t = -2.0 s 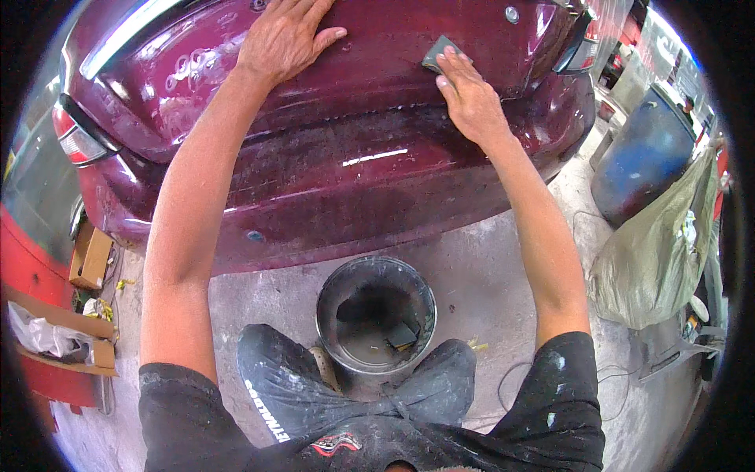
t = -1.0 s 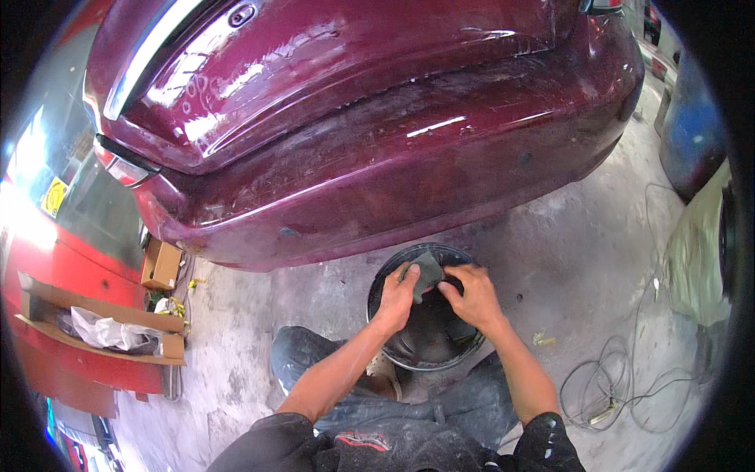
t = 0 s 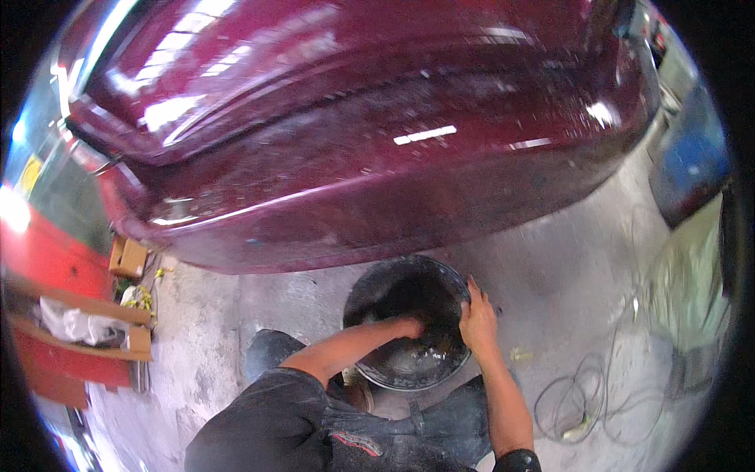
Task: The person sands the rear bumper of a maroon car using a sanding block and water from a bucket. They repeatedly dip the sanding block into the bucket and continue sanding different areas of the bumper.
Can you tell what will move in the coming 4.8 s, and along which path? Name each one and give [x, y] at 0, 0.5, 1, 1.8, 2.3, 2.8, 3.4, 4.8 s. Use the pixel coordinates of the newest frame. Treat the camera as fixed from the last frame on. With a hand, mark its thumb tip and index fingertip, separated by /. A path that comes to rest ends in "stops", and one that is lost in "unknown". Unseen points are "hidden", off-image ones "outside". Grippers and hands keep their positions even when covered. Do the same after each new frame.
gray-green sanding block: [274, 207] [180, 145] [204, 7] [185, 5] [111, 78] [134, 103] [120, 76] [172, 118]
left hand: [424, 327]/[430, 323] [181, 132]/[185, 117] [212, 18]/outside [173, 26]/[182, 1] [118, 103]/[117, 76] [133, 127]/[133, 97] [126, 92]/[123, 65] [168, 139]/[189, 113]

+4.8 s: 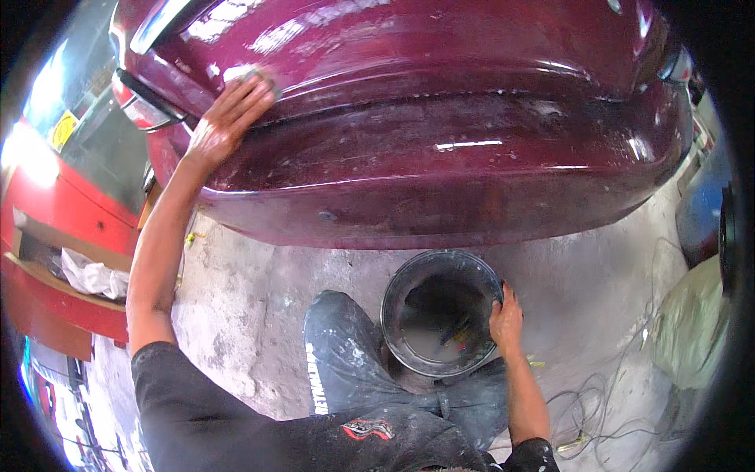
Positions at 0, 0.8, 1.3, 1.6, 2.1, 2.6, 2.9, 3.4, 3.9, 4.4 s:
gray-green sanding block: [258, 85] [418, 32] [228, 80] [211, 77] [168, 45] [193, 31] outside [499, 247] [467, 294] [466, 302]
left hand: [250, 104]/[278, 83] [365, 61]/[421, 41] [232, 101]/[229, 72] [213, 103]/[212, 72] [176, 68]/[176, 34] [201, 48]/[206, 22] [304, 6]/outside [488, 261]/[500, 239] [513, 76]/[509, 26] [332, 32]/outside
right hand: [498, 303]/[505, 281] [501, 298]/[507, 277] [498, 301]/[504, 280] [500, 302]/[506, 281] [502, 304]/[508, 284] [498, 308]/[505, 287] [498, 299]/[505, 279] [460, 295]/[500, 263] [468, 299]/[467, 292] [464, 304]/[466, 305]

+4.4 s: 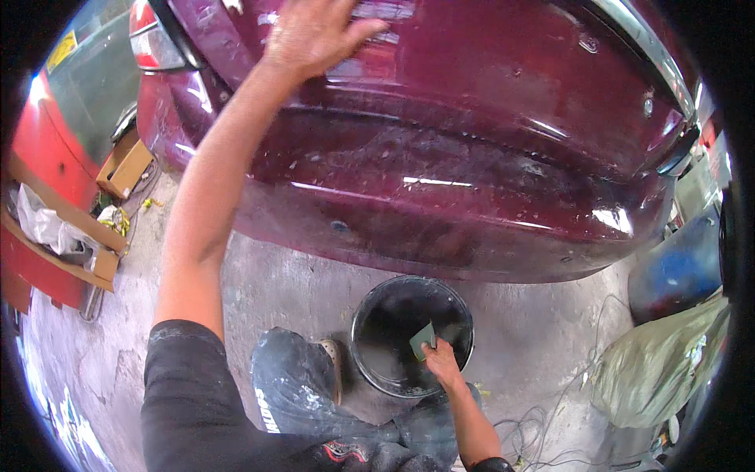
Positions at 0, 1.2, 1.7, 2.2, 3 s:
gray-green sanding block: [423, 341] hidden [604, 137] [636, 121] [538, 9]
left hand: [390, 25]/outside [314, 117]/[314, 94] [472, 146]/[500, 97] [420, 60]/[434, 10] [292, 58]/[292, 13]
right hand: [422, 343]/[423, 343] [400, 337]/[397, 334] [606, 124]/[588, 127] [637, 110]/[626, 109] [537, 35]/outside

